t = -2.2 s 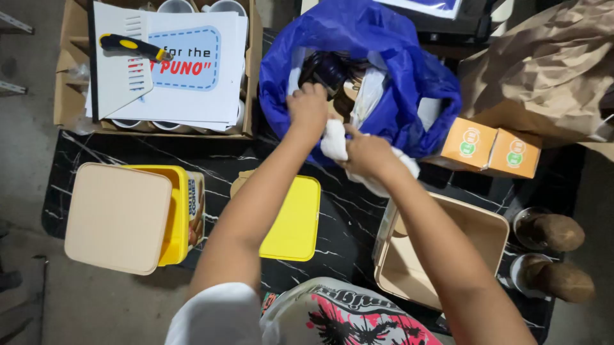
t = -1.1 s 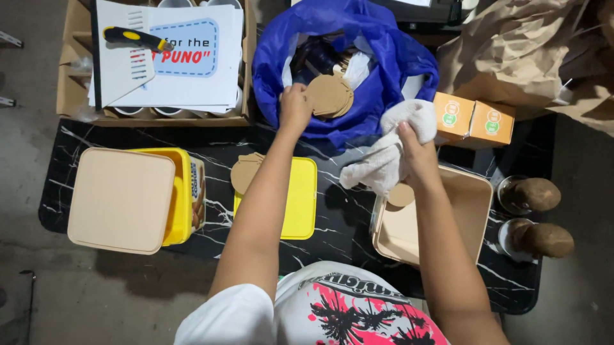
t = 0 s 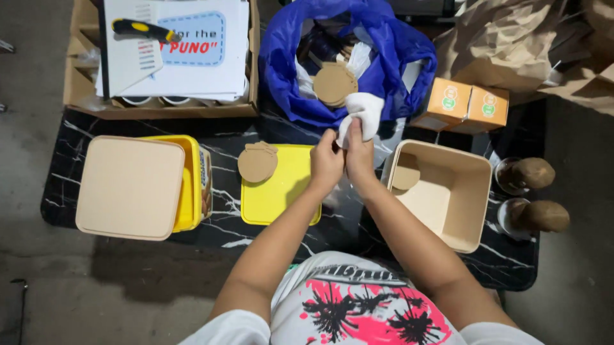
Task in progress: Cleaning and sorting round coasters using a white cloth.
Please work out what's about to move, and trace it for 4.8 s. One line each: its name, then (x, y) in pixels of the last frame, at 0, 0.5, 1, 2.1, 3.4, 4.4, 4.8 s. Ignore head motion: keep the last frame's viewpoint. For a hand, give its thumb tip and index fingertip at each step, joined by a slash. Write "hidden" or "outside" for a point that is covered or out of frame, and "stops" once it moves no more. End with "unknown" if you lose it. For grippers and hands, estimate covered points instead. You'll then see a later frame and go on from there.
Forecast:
white cloth: (362, 115) (375, 113) (390, 117) (383, 117) (380, 122) (367, 141) (372, 122)
round brown coaster: (348, 105) (361, 128) (361, 124) (352, 132) (361, 117) (351, 127) (349, 124)
left hand: (349, 143)/(344, 141) (359, 147)/(354, 147) (355, 134)/(349, 138) (344, 138)/(341, 125) (348, 127)/(347, 124) (351, 138)/(342, 135) (351, 133)/(347, 134)
right hand: (359, 121)/(350, 118) (373, 113)/(364, 121) (380, 103)/(381, 104) (368, 117)/(371, 112) (392, 107)/(391, 103) (368, 122)/(370, 120) (370, 107)/(373, 107)

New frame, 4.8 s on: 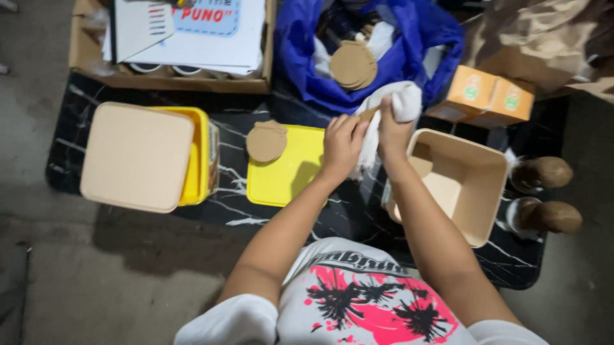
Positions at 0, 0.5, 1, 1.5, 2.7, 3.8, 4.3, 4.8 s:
white cloth: (387, 115) (382, 120) (380, 122) (382, 126) (405, 121) (399, 111) (398, 123) (399, 120)
round brown coaster: (366, 115) (267, 141) hidden hidden (273, 142) stops
round brown coaster: (351, 63) (351, 63) (351, 63) (351, 63) (354, 69) (385, 120) (386, 108) (387, 105)
left hand: (366, 125)/(361, 125) (260, 130)/(259, 127) (292, 133)/(271, 108) (292, 131)/(280, 115) (346, 67)/(335, 66) (381, 132)/(381, 120) (375, 116)/(373, 103) (363, 140)/(366, 124)
right hand: (386, 99)/(388, 99) (394, 96)/(400, 91) (393, 99)/(394, 97) (395, 104)/(395, 100) (412, 122)/(408, 110) (404, 93)/(391, 104) (424, 83)/(394, 86) (409, 97)/(406, 96)

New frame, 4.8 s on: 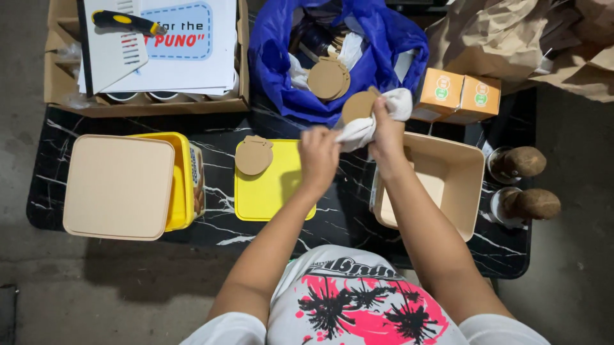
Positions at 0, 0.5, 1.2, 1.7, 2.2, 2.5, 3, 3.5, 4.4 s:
white cloth: (372, 121) (367, 100) (374, 111) (365, 106) (343, 117) (319, 129) (351, 117) (383, 121) (374, 104)
round brown coaster: (359, 107) hidden hidden hidden (327, 111) (300, 138) (244, 152) stops
round brown coaster: (327, 79) (327, 79) (327, 79) (327, 79) (327, 79) (327, 79) (327, 79) (327, 79) (354, 104)
left hand: (339, 143)/(340, 128) (338, 110)/(327, 94) (356, 124)/(350, 107) (342, 128)/(333, 120) (301, 121)/(293, 117) (292, 145)/(286, 131) (225, 154)/(223, 151) (306, 111)/(301, 102) (356, 125)/(351, 89)
right hand: (380, 98)/(378, 97) (347, 108)/(352, 99) (379, 96)/(371, 98) (367, 91)/(368, 88) (342, 102)/(346, 92) (313, 128)/(311, 118) (345, 103)/(354, 92) (390, 106)/(397, 97) (370, 105)/(366, 100)

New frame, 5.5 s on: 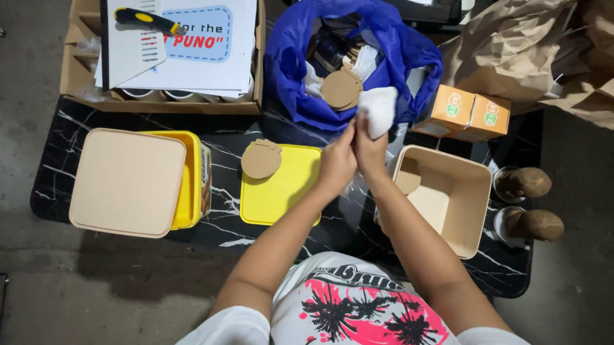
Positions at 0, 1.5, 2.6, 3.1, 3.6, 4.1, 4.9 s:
white cloth: (377, 110) (372, 126) (341, 153) (361, 144) (378, 150) (390, 147) (382, 116)
round brown coaster: hidden (363, 123) (318, 118) (260, 150) (262, 157) stops
round brown coaster: (341, 87) (341, 87) (341, 87) (341, 87) (341, 87) (350, 90) (360, 114)
left hand: (351, 141)/(355, 117) (358, 140)/(354, 132) (302, 115)/(304, 111) (247, 143)/(247, 133) (349, 102)/(340, 82) (342, 91)/(334, 79) (361, 142)/(359, 131)
right hand: (370, 111)/(369, 110) (377, 106)/(366, 123) (343, 127)/(344, 121) (369, 114)/(366, 110) (392, 123)/(384, 119) (413, 128)/(401, 119) (373, 107)/(371, 107)

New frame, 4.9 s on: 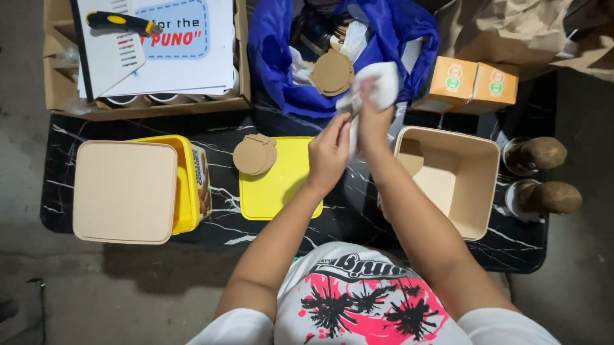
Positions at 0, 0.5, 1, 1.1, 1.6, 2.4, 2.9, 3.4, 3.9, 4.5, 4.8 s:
white cloth: (371, 94) (373, 98) (365, 99) (373, 104) (368, 121) (326, 128) (331, 122) (323, 160) (372, 154) (391, 156) (386, 137)
round brown coaster: (345, 96) (353, 116) (344, 123) (345, 129) (350, 110) (333, 121) (322, 128) (246, 137) (256, 148) stops
round brown coaster: (331, 72) (331, 72) (331, 72) (331, 72) (331, 72) (331, 72) (331, 72) (331, 72) (331, 72) (340, 67) (337, 89)
left hand: (349, 127)/(346, 115) (348, 126)/(347, 114) (342, 117)/(339, 105) (345, 115)/(345, 111) (333, 114)/(339, 110) (312, 129)/(323, 121) (319, 139)/(319, 125) (226, 124)/(229, 119) (301, 105)/(296, 92) (345, 84)/(339, 39) (331, 97)/(326, 101)
right hand: (361, 86)/(360, 85) (365, 87)/(361, 88) (348, 109)/(351, 101) (345, 103)/(348, 98) (383, 83)/(367, 91) (308, 143)/(308, 120) (339, 108)/(333, 114) (308, 147)/(309, 136) (381, 124)/(378, 118) (414, 127)/(403, 124) (413, 116)/(390, 111)

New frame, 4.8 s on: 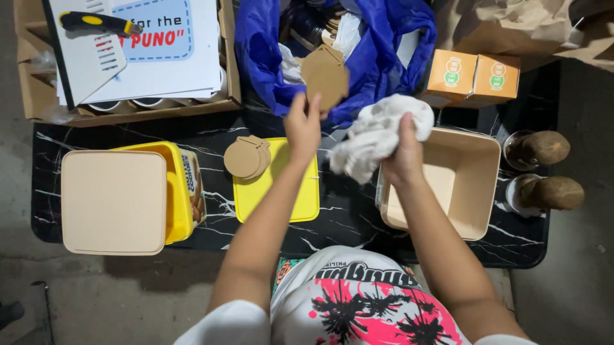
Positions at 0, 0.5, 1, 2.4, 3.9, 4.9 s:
white cloth: (379, 136) (351, 112) (363, 107) (358, 145) (294, 176) (289, 178)
round brown coaster: (326, 86) (336, 110) (346, 133) (341, 157) (251, 145) (268, 150)
left hand: (320, 95)/(315, 99) (338, 153)/(336, 146) (339, 154)/(339, 137) (340, 156)/(339, 154) (233, 148)/(223, 138) (271, 152)/(254, 138)
right hand: (408, 114)/(384, 108) (355, 111)/(344, 118) (370, 91)/(364, 87) (352, 118)/(350, 116) (283, 159)/(284, 150) (287, 160)/(280, 152)

